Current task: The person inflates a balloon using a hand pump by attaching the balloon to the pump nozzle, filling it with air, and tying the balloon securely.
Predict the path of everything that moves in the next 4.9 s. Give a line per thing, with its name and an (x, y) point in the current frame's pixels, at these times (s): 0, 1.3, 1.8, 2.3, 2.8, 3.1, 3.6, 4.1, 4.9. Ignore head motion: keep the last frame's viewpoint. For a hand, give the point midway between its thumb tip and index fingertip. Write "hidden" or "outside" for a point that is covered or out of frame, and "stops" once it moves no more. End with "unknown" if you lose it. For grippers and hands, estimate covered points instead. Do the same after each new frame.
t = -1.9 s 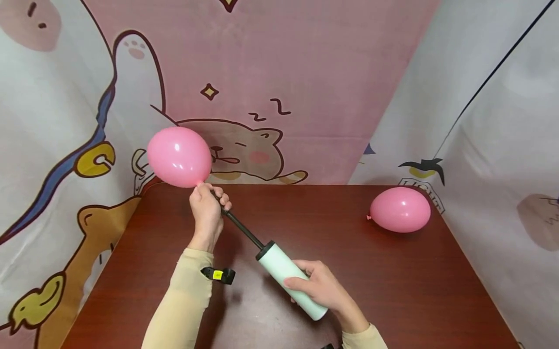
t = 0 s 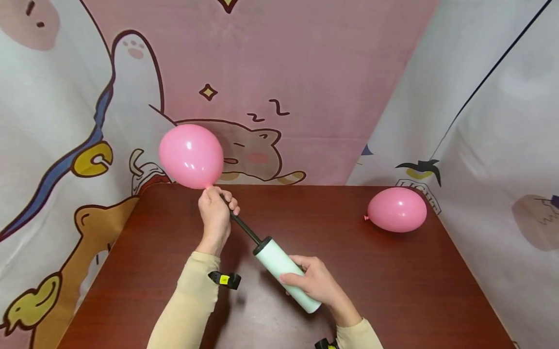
pink balloon: (191, 156) (196, 163) (210, 163) (190, 150) (216, 162) (193, 149) (213, 159) (210, 150) (218, 163)
left hand: (225, 191) (228, 196) (242, 198) (226, 190) (249, 200) (229, 189) (245, 199) (238, 192) (246, 200)
right hand: (284, 272) (282, 273) (280, 266) (289, 276) (283, 264) (285, 272) (281, 267) (282, 270) (277, 262)

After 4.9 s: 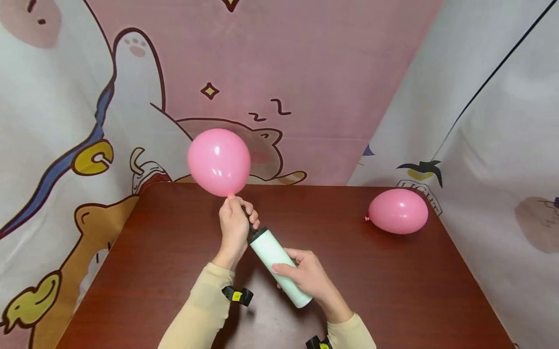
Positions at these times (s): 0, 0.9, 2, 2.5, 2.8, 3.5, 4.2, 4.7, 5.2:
pink balloon: (219, 162) (221, 165) (224, 165) (180, 151) (192, 161) (185, 148) (214, 164) (179, 151) (223, 157)
mint green hand pump: (276, 262) (279, 264) (283, 267) (285, 274) (283, 273) (285, 273) (280, 265) (289, 273) (282, 262)
left hand: (247, 199) (248, 202) (252, 205) (224, 190) (231, 199) (224, 191) (248, 204) (220, 187) (249, 199)
right hand: (278, 262) (281, 265) (284, 267) (291, 280) (286, 277) (290, 278) (282, 265) (292, 277) (283, 262)

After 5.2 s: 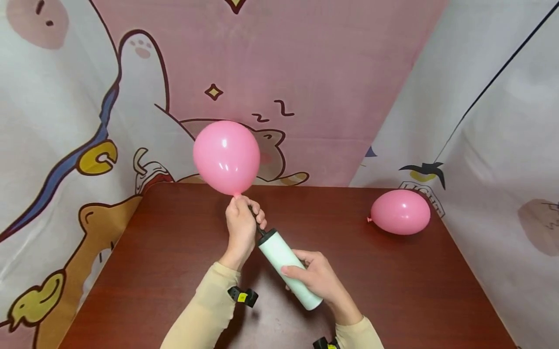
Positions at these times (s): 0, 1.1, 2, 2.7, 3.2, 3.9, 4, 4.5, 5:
pink balloon: (226, 157) (223, 164) (219, 157) (187, 149) (226, 164) (196, 150) (203, 154) (199, 153) (207, 155)
mint green hand pump: (285, 263) (283, 264) (285, 263) (292, 274) (285, 268) (288, 275) (287, 271) stops
left hand: (252, 199) (253, 204) (251, 199) (229, 187) (256, 203) (233, 194) (241, 197) (236, 195) (243, 198)
right hand: (286, 263) (285, 264) (286, 264) (295, 277) (287, 266) (292, 277) (288, 272) stops

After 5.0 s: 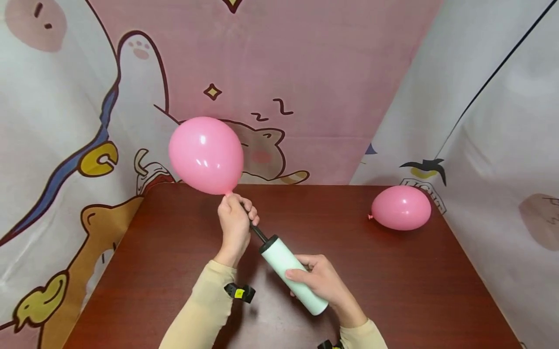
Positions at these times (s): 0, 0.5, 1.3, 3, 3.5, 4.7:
pink balloon: (206, 155) (201, 154) (226, 158) (206, 151) (240, 156) (266, 194)
mint green hand pump: (288, 269) (288, 270) (286, 263) (301, 286) (312, 277) (340, 245)
left hand: (243, 197) (237, 195) (256, 202) (246, 194) (251, 204) (276, 238)
right hand: (290, 270) (291, 272) (288, 262) (288, 260) (302, 249) (348, 230)

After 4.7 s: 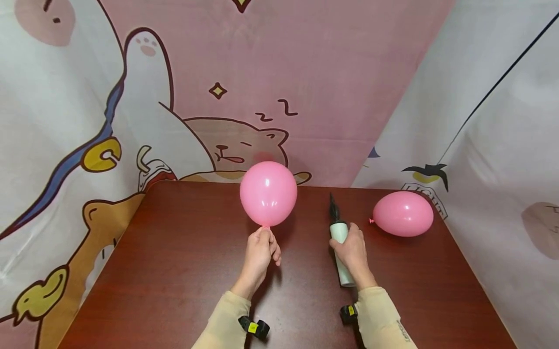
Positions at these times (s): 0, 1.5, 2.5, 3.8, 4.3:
pink balloon: (268, 194) (290, 194) (282, 195) (299, 191) (300, 193)
left hand: (277, 239) (293, 245) (274, 233) (300, 241) (292, 232)
right hand: (350, 233) (291, 227) (302, 221) stops

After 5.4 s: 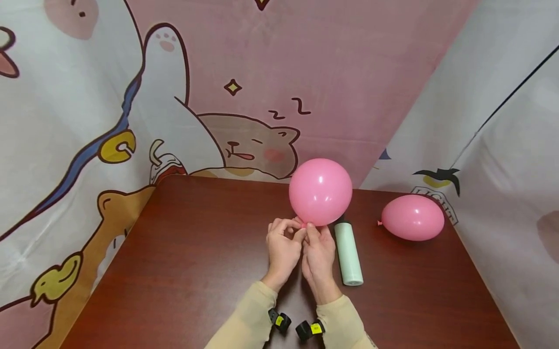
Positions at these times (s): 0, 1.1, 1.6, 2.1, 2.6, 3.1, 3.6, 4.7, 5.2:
pink balloon: (321, 192) (315, 190) (316, 187) (315, 190) (328, 190) (334, 189) (329, 190) (325, 191) (331, 192)

